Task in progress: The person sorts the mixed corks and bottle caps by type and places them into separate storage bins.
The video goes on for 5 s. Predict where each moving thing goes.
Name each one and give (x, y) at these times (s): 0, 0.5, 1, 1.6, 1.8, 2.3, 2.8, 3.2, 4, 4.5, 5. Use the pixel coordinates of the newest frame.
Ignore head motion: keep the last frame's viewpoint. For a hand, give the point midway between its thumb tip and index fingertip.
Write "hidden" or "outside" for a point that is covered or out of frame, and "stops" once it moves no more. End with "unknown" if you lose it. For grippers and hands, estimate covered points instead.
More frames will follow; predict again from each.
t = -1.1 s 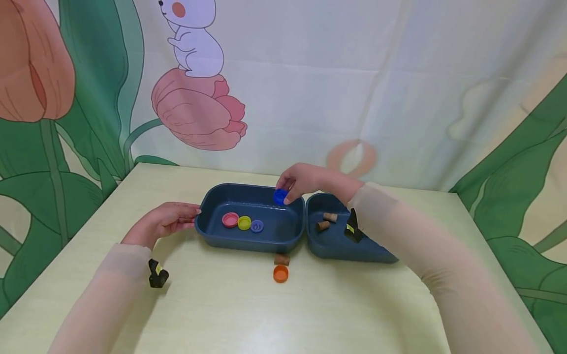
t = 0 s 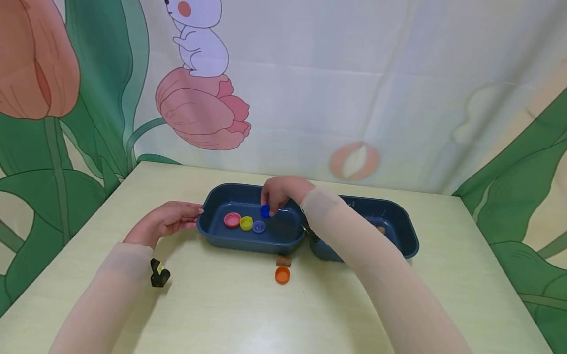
dark blue bottle cap: (267, 211) (269, 219) (270, 226) stops
right hand: (263, 208) (267, 214) (268, 219) (266, 219) (266, 219) (267, 213) (275, 194) (281, 208) (282, 256) (281, 264) (278, 264)

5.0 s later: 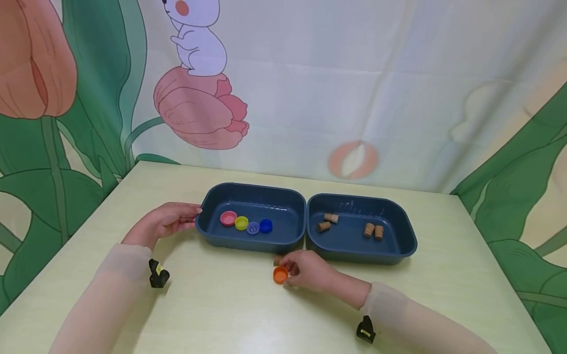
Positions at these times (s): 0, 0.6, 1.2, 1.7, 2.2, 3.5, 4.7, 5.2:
orange bottle cap: (280, 275) (280, 275) (286, 271) (294, 243) (291, 222) (280, 209) (277, 216) (268, 212)
right hand: (277, 264) (276, 264) (282, 261) (289, 237) (286, 218) (275, 205) (274, 208) (266, 207)

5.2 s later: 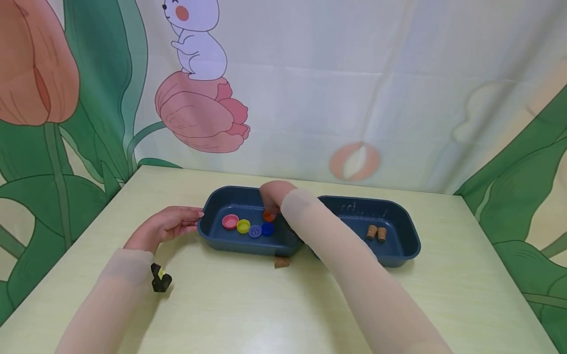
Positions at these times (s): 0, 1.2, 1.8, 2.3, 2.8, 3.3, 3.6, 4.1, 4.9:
orange bottle cap: (269, 215) (257, 218) stops
right hand: (268, 210) (256, 213) (258, 211) (253, 184) (273, 188) (286, 212) (290, 230) (287, 254) (284, 258)

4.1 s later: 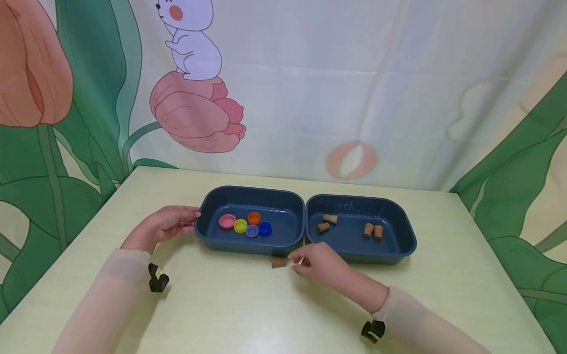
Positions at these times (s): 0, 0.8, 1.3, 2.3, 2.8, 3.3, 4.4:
brown cork: (279, 262) (279, 262) (280, 264) (300, 266) (330, 255) (348, 237) (355, 214)
right hand: (284, 253) (281, 257) (281, 256) (297, 255) (322, 247) (340, 231) (344, 209)

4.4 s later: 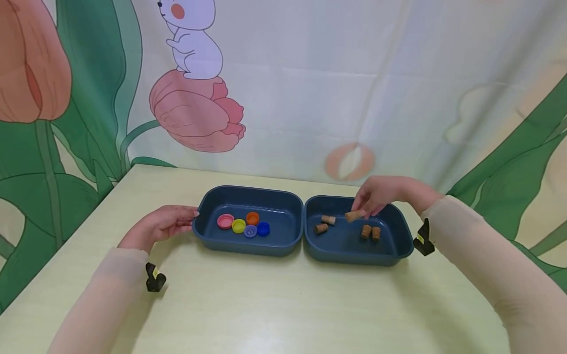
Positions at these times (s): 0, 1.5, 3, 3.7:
brown cork: (353, 215) (334, 238) stops
right hand: (342, 210) (324, 228) (325, 229) unknown

